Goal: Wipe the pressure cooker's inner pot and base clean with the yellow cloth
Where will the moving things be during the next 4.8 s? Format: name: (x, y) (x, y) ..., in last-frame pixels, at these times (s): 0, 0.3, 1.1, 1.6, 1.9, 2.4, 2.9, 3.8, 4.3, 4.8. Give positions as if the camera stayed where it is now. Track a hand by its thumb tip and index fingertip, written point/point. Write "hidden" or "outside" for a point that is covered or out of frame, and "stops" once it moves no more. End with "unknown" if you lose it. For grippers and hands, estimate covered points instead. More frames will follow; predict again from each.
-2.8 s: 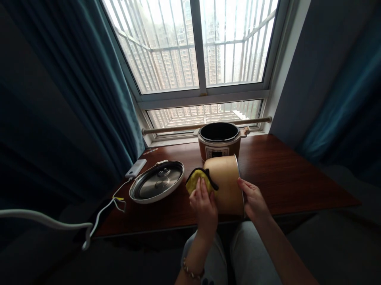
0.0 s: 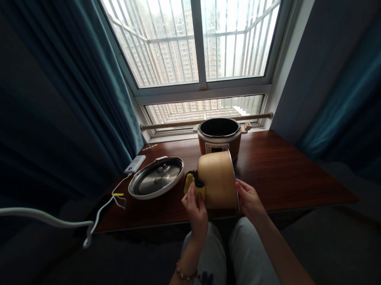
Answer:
yellow cloth with black trim: (194, 185) (198, 200) (216, 188) (198, 198) (199, 202) (212, 184) (199, 198) (199, 185) (200, 201) (214, 188)
left hand: (200, 194)/(196, 184) (196, 194)/(198, 188) (225, 205)/(230, 193) (196, 196)/(196, 191) (196, 201)/(197, 196) (220, 201)/(226, 187) (196, 194)/(197, 189) (210, 201)/(211, 188) (196, 198)/(197, 193) (222, 208)/(228, 195)
right hand: (237, 185)/(231, 180) (237, 199)/(234, 193) (236, 184)/(230, 184) (236, 194)/(232, 187) (239, 197)/(233, 190) (236, 184)/(230, 182) (237, 195)/(234, 187) (236, 182)/(230, 179) (236, 195)/(231, 188) (235, 190)/(229, 184)

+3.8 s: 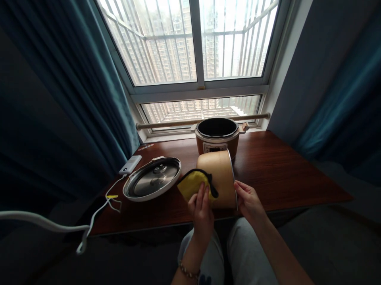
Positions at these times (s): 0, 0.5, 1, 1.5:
yellow cloth with black trim: (196, 186) (198, 202) (212, 190) (199, 179)
left hand: (208, 202)/(209, 189) (194, 199)/(195, 195) (221, 210)/(227, 196) (209, 196)/(212, 182)
right hand: (235, 183)/(229, 180) (235, 196)/(229, 189) (234, 191)/(228, 185) (233, 177)/(228, 176)

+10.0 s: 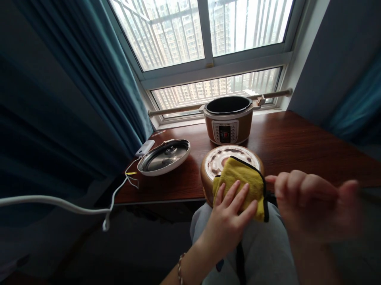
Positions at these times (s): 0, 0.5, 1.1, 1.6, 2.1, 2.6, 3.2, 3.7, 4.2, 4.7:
yellow cloth with black trim: (241, 187) (205, 159) (220, 157) (228, 184) (245, 182) (254, 162) (217, 154) (244, 147) (256, 174) (234, 187)
left hand: (243, 215)/(256, 202) (203, 166)/(208, 160) (220, 167)/(229, 165) (236, 206)/(246, 192) (207, 180)/(206, 168) (210, 176)/(199, 166) stops
right hand: (352, 185)/(298, 202) (259, 190)/(242, 185) (259, 188)/(242, 185) (274, 181)/(252, 174) (229, 201)/(226, 179) (246, 167)/(241, 163) (208, 163)/(204, 156) (235, 143)/(233, 145) (255, 187)/(250, 177) (215, 201)/(206, 192)

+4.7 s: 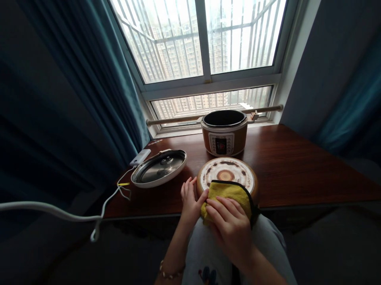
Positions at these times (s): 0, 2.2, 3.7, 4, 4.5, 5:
yellow cloth with black trim: (230, 201) hidden (243, 207) (239, 191) (232, 161) (259, 170)
right hand: (212, 216)/(203, 207) (254, 192)/(247, 183) (238, 224)/(245, 208) (241, 203)/(241, 187) (232, 163)/(227, 159) (258, 171)/(254, 168)

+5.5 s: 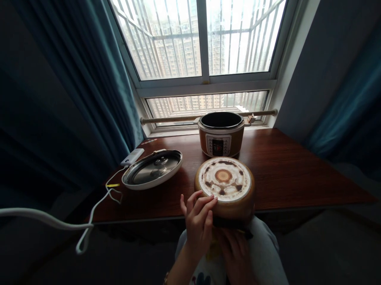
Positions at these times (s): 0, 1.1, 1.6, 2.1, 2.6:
gold inner pot: (225, 190) (226, 191) (231, 187) (242, 181) (259, 167)
yellow cloth with black trim: (223, 240) (225, 237) (226, 226) (258, 212) (290, 194)
left hand: (208, 211)/(218, 200) (208, 209)/(221, 198) (188, 200)/(185, 185) (211, 182)/(206, 171) (226, 168)/(228, 167)
right hand: (230, 249)/(216, 235) (224, 242)/(218, 235) (234, 232)/(229, 226) (260, 220)/(260, 214) (284, 196)/(294, 194)

